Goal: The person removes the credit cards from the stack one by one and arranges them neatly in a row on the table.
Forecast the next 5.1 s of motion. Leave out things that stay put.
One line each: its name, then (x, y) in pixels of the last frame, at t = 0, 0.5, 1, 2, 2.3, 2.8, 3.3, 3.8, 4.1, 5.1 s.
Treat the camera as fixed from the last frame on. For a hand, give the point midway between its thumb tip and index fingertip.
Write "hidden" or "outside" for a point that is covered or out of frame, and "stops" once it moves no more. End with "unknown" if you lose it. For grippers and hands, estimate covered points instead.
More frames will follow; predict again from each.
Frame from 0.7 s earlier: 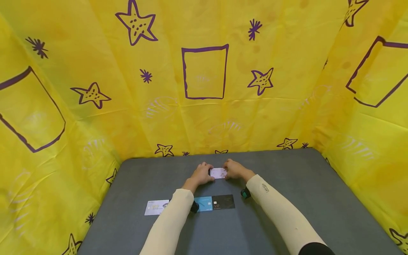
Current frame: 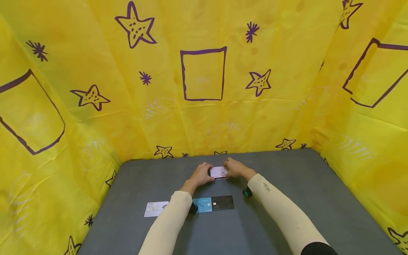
pale pink illustrated card: (219, 172) (219, 170) (220, 169) (219, 165) (220, 164) (221, 164) (222, 166) (224, 168) (226, 169) (228, 173)
left hand: (212, 174) (212, 173) (212, 172) (211, 167) (212, 166) (213, 166) (214, 168) (215, 171) (216, 172) (220, 176)
right hand: (222, 173) (222, 173) (222, 172) (222, 166) (223, 165) (223, 165) (226, 166) (227, 169) (229, 170) (232, 175)

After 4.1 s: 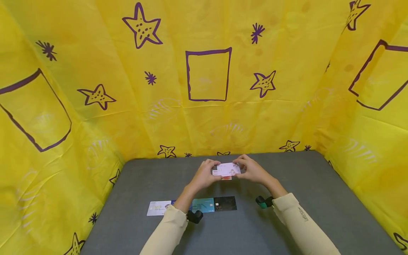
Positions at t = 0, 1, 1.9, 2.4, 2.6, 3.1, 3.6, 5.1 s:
pale pink illustrated card: (229, 169) (231, 173) (235, 179) (238, 184) (240, 186) (242, 191) (245, 194) (247, 201)
left hand: (219, 172) (223, 176) (227, 181) (229, 186) (231, 188) (233, 194) (236, 198) (237, 206)
right hand: (232, 171) (235, 175) (239, 181) (242, 185) (243, 188) (246, 193) (249, 197) (251, 204)

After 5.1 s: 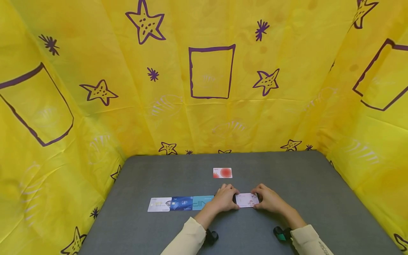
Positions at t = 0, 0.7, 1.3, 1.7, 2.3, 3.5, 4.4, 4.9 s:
left hand: (238, 204) (238, 204) (236, 203) (226, 194) (216, 184) (212, 174) (216, 174) (215, 175)
right hand: (251, 203) (251, 203) (250, 201) (244, 190) (234, 180) (225, 175) stops

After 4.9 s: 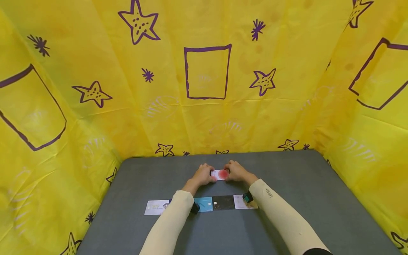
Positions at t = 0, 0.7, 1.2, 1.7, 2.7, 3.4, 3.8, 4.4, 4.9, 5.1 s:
white card with red circles: (220, 175) (220, 176) (220, 176) (220, 174) (222, 172) (226, 169) (228, 169) (232, 171) (237, 175) (239, 177)
left hand: (213, 177) (214, 177) (213, 178) (214, 176) (215, 174) (218, 172) (220, 171) (224, 174) (229, 178) (230, 180)
right hand: (223, 177) (222, 178) (223, 178) (223, 176) (224, 174) (228, 170) (230, 170) (235, 173) (240, 177) (242, 179)

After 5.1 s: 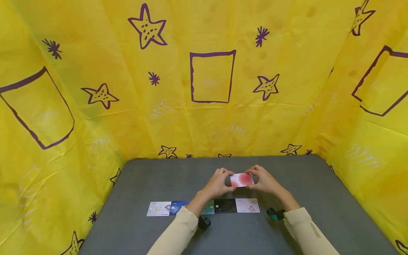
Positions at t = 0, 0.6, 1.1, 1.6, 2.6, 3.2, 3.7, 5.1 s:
white card with red circles: (242, 180) (248, 185) (254, 189) (259, 193) (267, 200) (270, 202) (270, 203) (269, 205)
left hand: (233, 183) (240, 189) (245, 192) (250, 197) (257, 204) (260, 206) stops
right hand: (244, 182) (251, 188) (257, 192) (263, 196) (269, 202) (273, 205) (273, 207) (273, 208)

